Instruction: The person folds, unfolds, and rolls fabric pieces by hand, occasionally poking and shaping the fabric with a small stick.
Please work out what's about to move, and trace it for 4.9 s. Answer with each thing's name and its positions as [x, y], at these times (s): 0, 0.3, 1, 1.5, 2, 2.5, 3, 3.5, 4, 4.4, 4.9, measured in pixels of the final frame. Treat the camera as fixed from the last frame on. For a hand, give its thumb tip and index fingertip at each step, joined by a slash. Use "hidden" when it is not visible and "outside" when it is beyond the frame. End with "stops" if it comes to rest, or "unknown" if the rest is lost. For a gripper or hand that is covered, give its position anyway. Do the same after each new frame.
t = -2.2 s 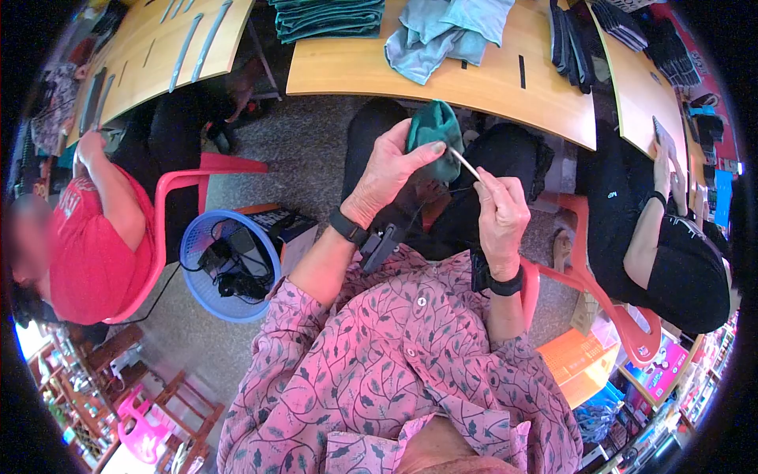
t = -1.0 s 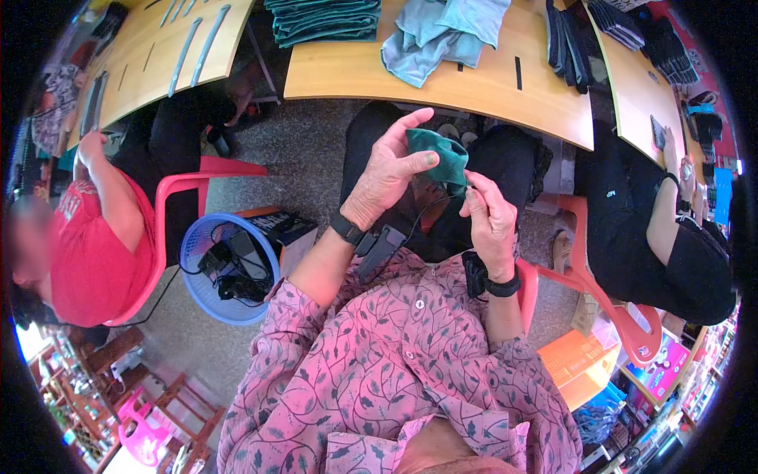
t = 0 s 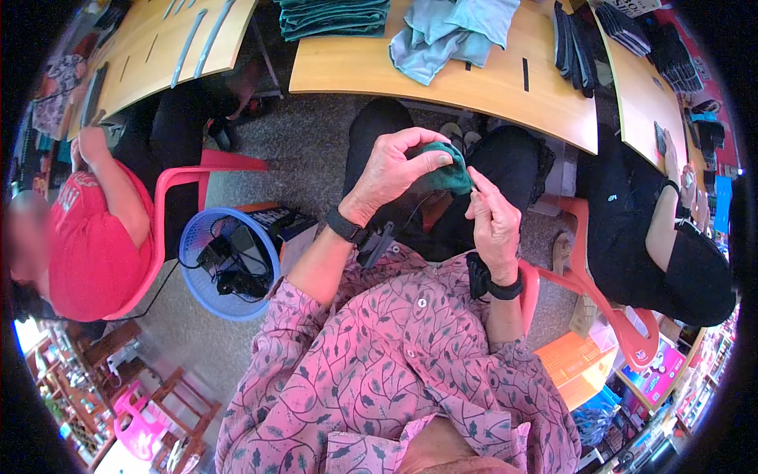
left hand: [446, 157]/[447, 145] [446, 153]/[449, 143] [457, 162]/[446, 124] [451, 156]/[448, 146] [462, 174]/[464, 170] [455, 159]/[462, 147] [451, 153]/[450, 149] [454, 152]/[461, 139] [444, 146]/[458, 149] [454, 155]/[463, 157] [446, 148]/[456, 148]

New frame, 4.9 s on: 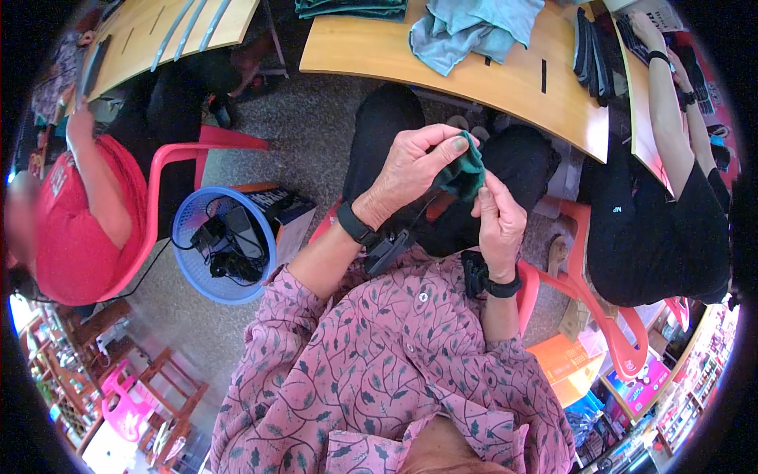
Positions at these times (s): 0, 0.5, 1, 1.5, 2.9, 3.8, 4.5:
dark green fabric pouch: [463, 168] [461, 168] [461, 173] [460, 166] [468, 174] [475, 170] [480, 149]
left hand: [464, 142]/[472, 143] [464, 143]/[466, 139] [466, 162]/[462, 138] [457, 148]/[459, 135] [479, 177]/[477, 177] [466, 150]/[472, 149] [491, 428]/[489, 423]
right hand: [483, 187]/[479, 169] [481, 187]/[480, 165] [477, 192]/[475, 169] [480, 193]/[483, 168] [469, 191]/[479, 158] [479, 187]/[482, 161] [493, 171]/[487, 162]

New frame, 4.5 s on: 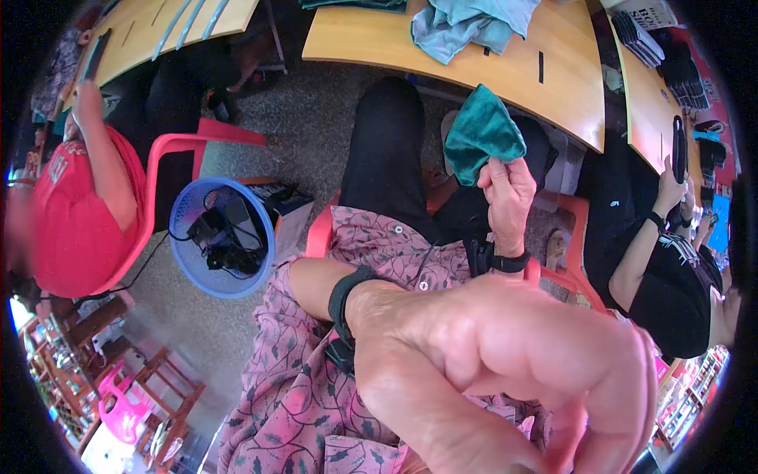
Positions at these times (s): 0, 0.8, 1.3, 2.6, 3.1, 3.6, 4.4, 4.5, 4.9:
dark green fabric pouch: [482, 134] [491, 136] [474, 155] [464, 149] [472, 149] [474, 153] [479, 158] stops
left hand: [527, 389]/[520, 388] [479, 109]/[475, 80] [470, 116]/[471, 116] [468, 126]/[475, 111] [470, 130]/[475, 119] [479, 138]/[487, 124] [477, 136]/[489, 120] [474, 134]/[487, 120] [472, 132]/[488, 130]
right hand: [495, 155]/[489, 146] [500, 159]/[493, 157] [488, 167]/[485, 148] [489, 169]/[489, 150] [502, 169]/[503, 150] [485, 174]/[504, 144] [493, 171]/[494, 158] [491, 172]/[494, 157] [489, 170]/[509, 143]

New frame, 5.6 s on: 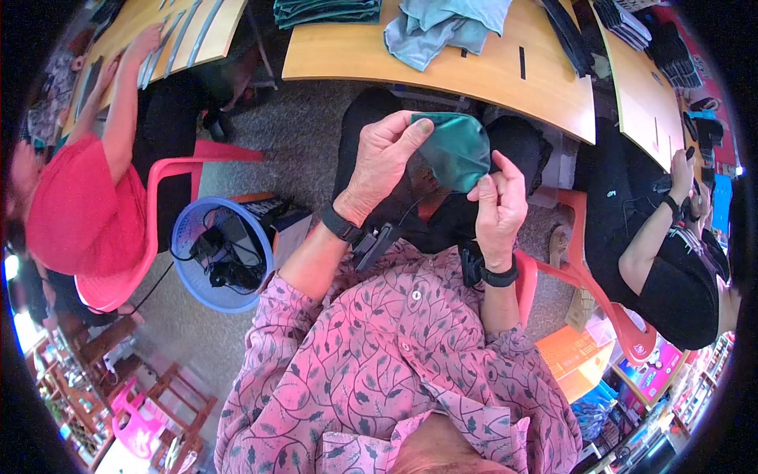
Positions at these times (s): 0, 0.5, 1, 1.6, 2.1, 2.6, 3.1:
dark green fabric pouch: [454, 148] [451, 148] [441, 162] [444, 166] [446, 166] [448, 165] [413, 140]
left hand: [429, 126]/[436, 125] [438, 135]/[439, 109] [441, 143]/[442, 136] [445, 142]/[454, 134] [446, 145]/[457, 145] [446, 143]/[456, 142] [398, 100]/[412, 103]
right hand: [485, 175]/[496, 153] [480, 177]/[477, 170] [471, 179]/[472, 165] [471, 181]/[469, 178] [472, 181]/[470, 176] [475, 177]/[475, 163] [492, 176]/[490, 168]

